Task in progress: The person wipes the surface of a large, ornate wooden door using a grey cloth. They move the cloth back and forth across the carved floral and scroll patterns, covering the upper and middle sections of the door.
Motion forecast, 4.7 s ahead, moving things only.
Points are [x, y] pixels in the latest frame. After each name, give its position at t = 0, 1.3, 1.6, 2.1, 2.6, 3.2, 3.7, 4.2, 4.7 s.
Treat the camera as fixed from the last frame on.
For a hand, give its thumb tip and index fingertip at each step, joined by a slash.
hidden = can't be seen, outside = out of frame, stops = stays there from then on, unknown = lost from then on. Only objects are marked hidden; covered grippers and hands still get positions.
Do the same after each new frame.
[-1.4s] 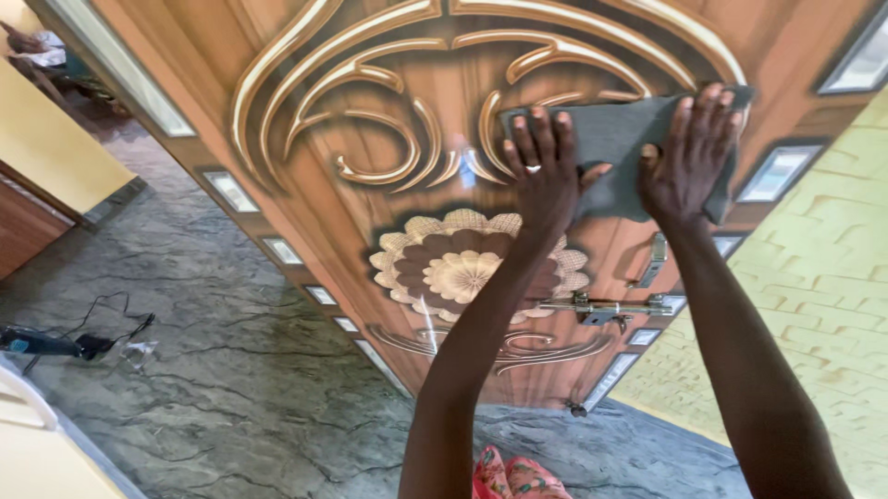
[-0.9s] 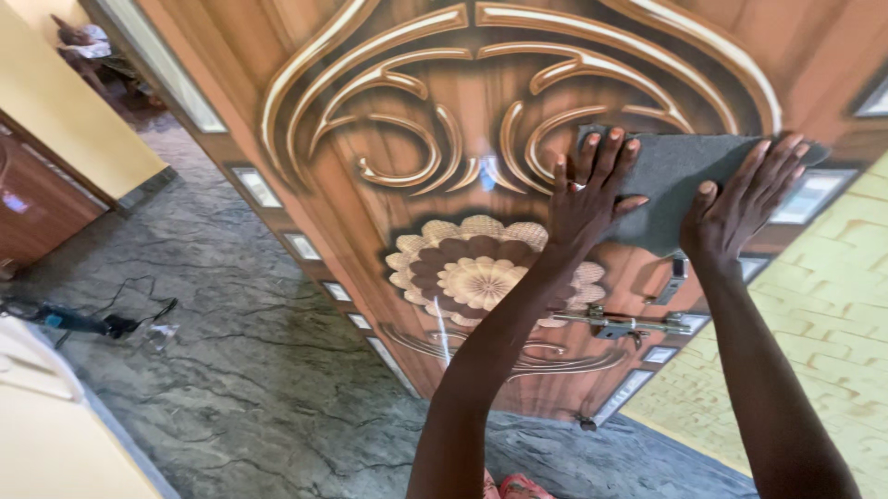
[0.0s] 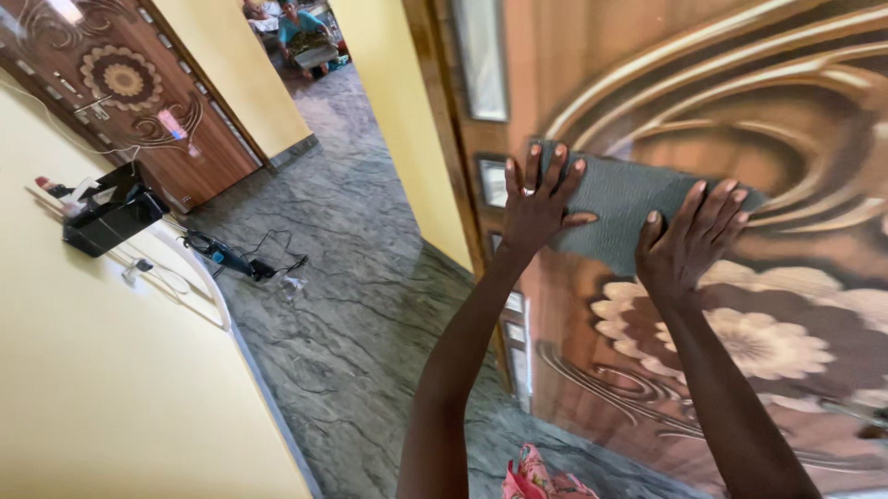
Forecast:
grey cloth: [624, 208] [606, 269] [605, 264] [652, 237] [652, 201] [580, 256] [654, 270] [870, 298] outside
left hand: [596, 218]/[581, 161] [596, 271]/[565, 231] [592, 262]/[562, 227] [635, 237]/[601, 196] [617, 196]/[585, 157] [557, 254]/[523, 217] [617, 263]/[577, 227] [817, 297]/[759, 251] outside
right hand: [659, 211]/[705, 184] [631, 285]/[658, 263] [616, 280]/[656, 261] [665, 239]/[736, 227] [683, 204]/[755, 184] [614, 260]/[653, 241] [697, 274]/[736, 250] outside outside

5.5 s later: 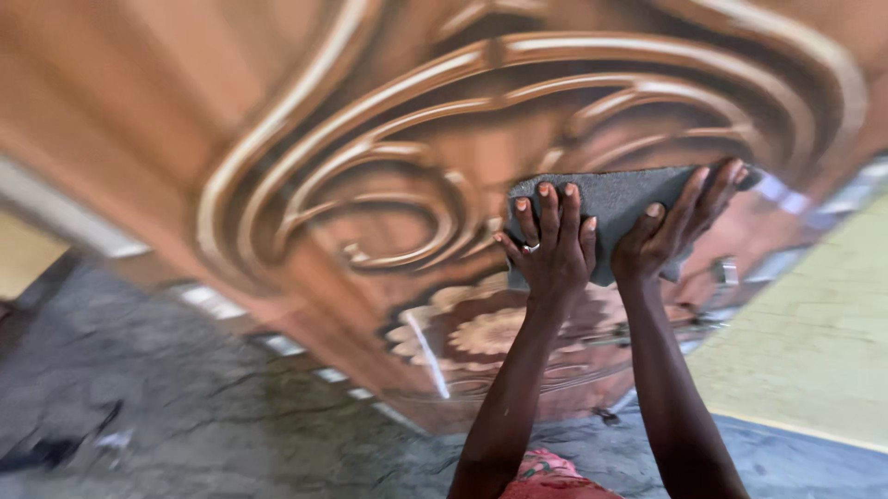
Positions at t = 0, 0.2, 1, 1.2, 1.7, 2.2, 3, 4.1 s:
grey cloth: [623, 215] [559, 225] [427, 250] [437, 272] [449, 228] [452, 251] [418, 235] [684, 153]
left hand: [592, 218]/[568, 185] [527, 227]/[497, 197] [391, 245]/[342, 223] [403, 264]/[359, 244] [411, 217]/[362, 199] [417, 236]/[370, 215] [376, 221]/[315, 201] [661, 169]/[616, 131]
right hand: [662, 207]/[704, 169] [600, 220]/[636, 184] [458, 244]/[476, 210] [466, 261]/[483, 231] [482, 229]/[504, 193] [479, 247]/[499, 216] [449, 224]/[463, 190] [725, 143]/[774, 86]

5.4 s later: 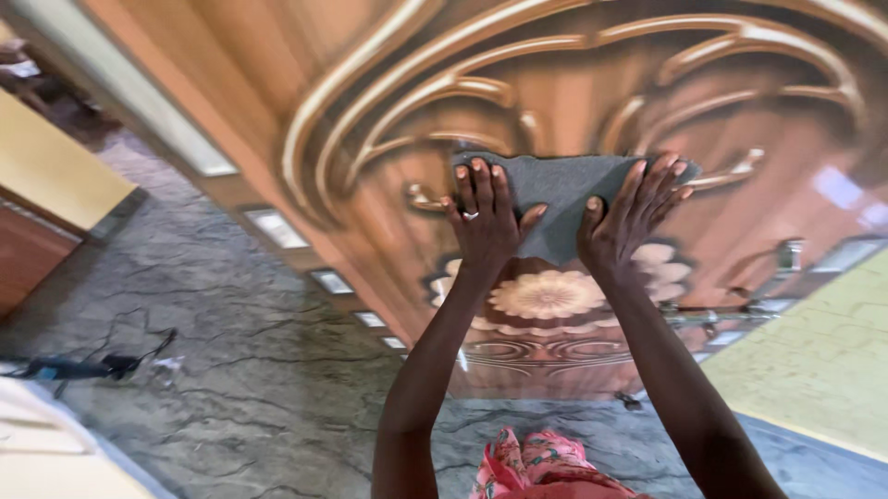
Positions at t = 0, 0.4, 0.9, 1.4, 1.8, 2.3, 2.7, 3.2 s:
grey cloth: [563, 198] [470, 193] [433, 193] [466, 183] [591, 145] [792, 112] [768, 126] [598, 172]
left hand: [543, 206]/[494, 166] [451, 198]/[394, 161] [411, 194]/[358, 160] [442, 187]/[385, 152] [558, 157]/[507, 113] [760, 134]/[722, 72] [738, 148]/[706, 81] [575, 193]/[529, 137]
right hand: [598, 197]/[643, 163] [502, 195]/[529, 164] [467, 189]/[484, 156] [506, 182]/[526, 145] [637, 144]/[676, 93] [852, 109]/outside [817, 130]/[885, 67] [639, 174]/[674, 128]

